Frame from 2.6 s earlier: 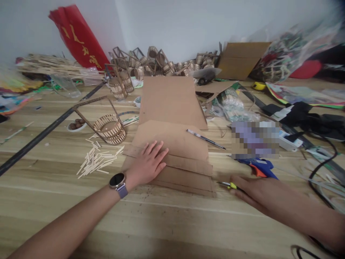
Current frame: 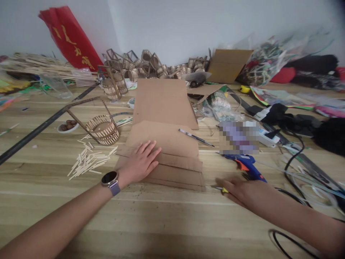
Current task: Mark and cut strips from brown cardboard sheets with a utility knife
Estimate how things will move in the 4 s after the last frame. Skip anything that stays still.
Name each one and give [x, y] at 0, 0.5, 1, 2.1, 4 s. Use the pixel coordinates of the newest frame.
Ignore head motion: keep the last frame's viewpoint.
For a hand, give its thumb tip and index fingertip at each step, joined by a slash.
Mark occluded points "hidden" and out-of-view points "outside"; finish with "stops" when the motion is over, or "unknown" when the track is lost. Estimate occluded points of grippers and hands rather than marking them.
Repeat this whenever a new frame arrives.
yellow and black utility knife: hidden hidden hidden [161, 187] [152, 185]
brown cardboard sheet with marked lines: [163, 155] [163, 155] [172, 158] [176, 155] [176, 155]
left hand: [158, 161]/[160, 149] [123, 167]/[123, 168] [143, 172]/[145, 173] [159, 172]/[162, 158] [159, 169]/[163, 158]

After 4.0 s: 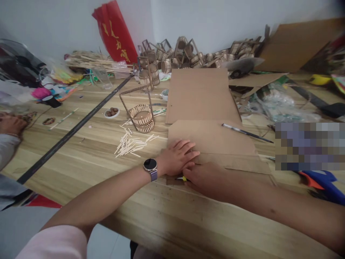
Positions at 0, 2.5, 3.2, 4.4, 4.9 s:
yellow and black utility knife: [185, 178] [196, 182] [182, 180] hidden [193, 181]
right hand: [187, 181]/[189, 174] [217, 181]/[205, 183] [185, 182]/[186, 178] unknown

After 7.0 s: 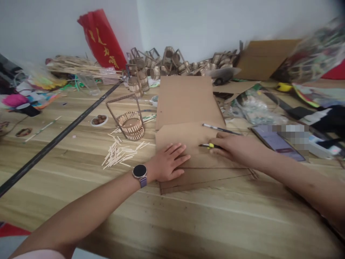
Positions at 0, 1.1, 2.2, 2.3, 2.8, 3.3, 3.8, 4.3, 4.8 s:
yellow and black utility knife: [212, 146] [252, 163] [252, 163] [252, 163] [252, 163] [252, 163] [252, 163] [252, 163] [222, 162]
brown cardboard sheet with marked lines: [197, 157] [196, 151] [192, 148] [193, 148] [199, 172] [199, 174] [200, 173] [197, 168] [197, 168]
cardboard strip with white and green printed back: hidden [194, 161] [192, 150] [192, 151] [196, 159] [196, 159] [191, 158] [192, 152] [192, 132]
left hand: [184, 173]/[190, 157] [172, 171]/[181, 167] [184, 150]/[175, 151] [182, 149]/[175, 151] [178, 194]/[186, 184] [178, 204]/[188, 201] [201, 208]/[191, 207] [199, 205]/[191, 206] [197, 203]/[193, 207]
right hand: [209, 150]/[209, 148] [240, 179]/[228, 174] [220, 154]/[216, 150] [221, 154]/[217, 153] [238, 198]/[223, 190] [228, 207]/[214, 199] [224, 163]/[217, 154] [227, 157]/[219, 146] [232, 167]/[221, 156]

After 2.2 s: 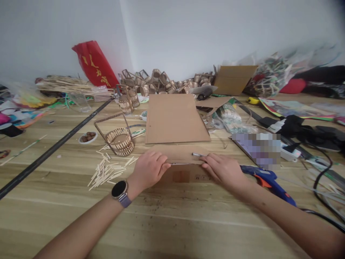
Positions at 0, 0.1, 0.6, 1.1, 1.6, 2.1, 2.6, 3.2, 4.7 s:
yellow and black utility knife: [229, 170] [229, 170] [229, 170] [229, 170] [229, 170] [229, 170] [207, 171] [239, 188] [253, 195]
brown cardboard sheet with marked lines: [177, 160] [177, 160] [181, 183] [183, 185] [185, 184] [182, 180] stops
cardboard strip with white and green printed back: [178, 162] [178, 162] [181, 170] [181, 170] [178, 170] [179, 164] [179, 144] stops
left hand: [170, 163]/[163, 163] [168, 161]/[163, 164] [166, 208]/[173, 198] [168, 220]/[177, 215] [190, 222]/[180, 223] [188, 219]/[181, 221] [187, 218]/[182, 222] [184, 210]/[176, 208] [187, 209]/[180, 208]
right hand: [203, 163]/[200, 160] [203, 164]/[201, 162] [221, 206]/[208, 200] [213, 217]/[202, 210] [208, 172]/[203, 163] [210, 166]/[203, 156] [217, 175]/[206, 165] [238, 190]/[236, 196] [260, 204]/[248, 191]

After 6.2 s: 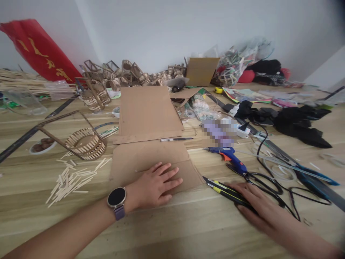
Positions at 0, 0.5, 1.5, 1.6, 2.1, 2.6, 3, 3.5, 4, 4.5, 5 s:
yellow and black utility knife: [226, 193] [225, 195] [226, 192] [226, 193] [226, 196] [220, 196] [219, 191] [217, 193] [212, 191] [207, 200] [221, 197]
left hand: [173, 198]/[181, 181] [173, 194]/[183, 178] [177, 184]/[186, 175] [177, 184]/[186, 175] [177, 184]/[186, 175] [176, 183]/[185, 174] [178, 180]/[186, 170] [173, 180]/[181, 171] [175, 178]/[181, 168] [175, 177]/[182, 169] [167, 163]/[173, 159]
right hand: [240, 204]/[227, 186] [234, 205]/[224, 189] [231, 200]/[222, 186] [232, 201]/[222, 186] [232, 202]/[222, 187] [227, 205]/[217, 190] [224, 198]/[214, 183] [223, 201]/[211, 186] [217, 199]/[205, 183] [214, 207]/[200, 190] [229, 208]/[216, 190]

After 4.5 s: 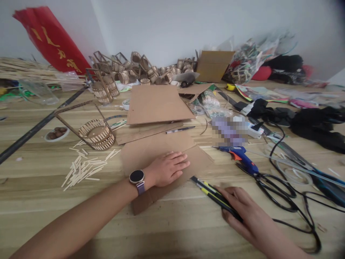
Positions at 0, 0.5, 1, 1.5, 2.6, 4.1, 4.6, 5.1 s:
yellow and black utility knife: [215, 196] [229, 194] [236, 177] [223, 188] [212, 199] [208, 205] [206, 208] [203, 210]
left hand: [182, 172]/[189, 164] [175, 157]/[181, 155] [171, 150]/[176, 153] [170, 150]/[175, 154] [181, 170]/[186, 165] [182, 172]/[187, 168] [182, 171]/[187, 168] unknown
right hand: [222, 204]/[207, 186] [237, 205]/[224, 187] [239, 185]/[233, 172] [226, 193]/[218, 178] [216, 206]/[206, 188] [213, 217]/[203, 195] [211, 219]/[200, 196] [208, 221]/[197, 198]

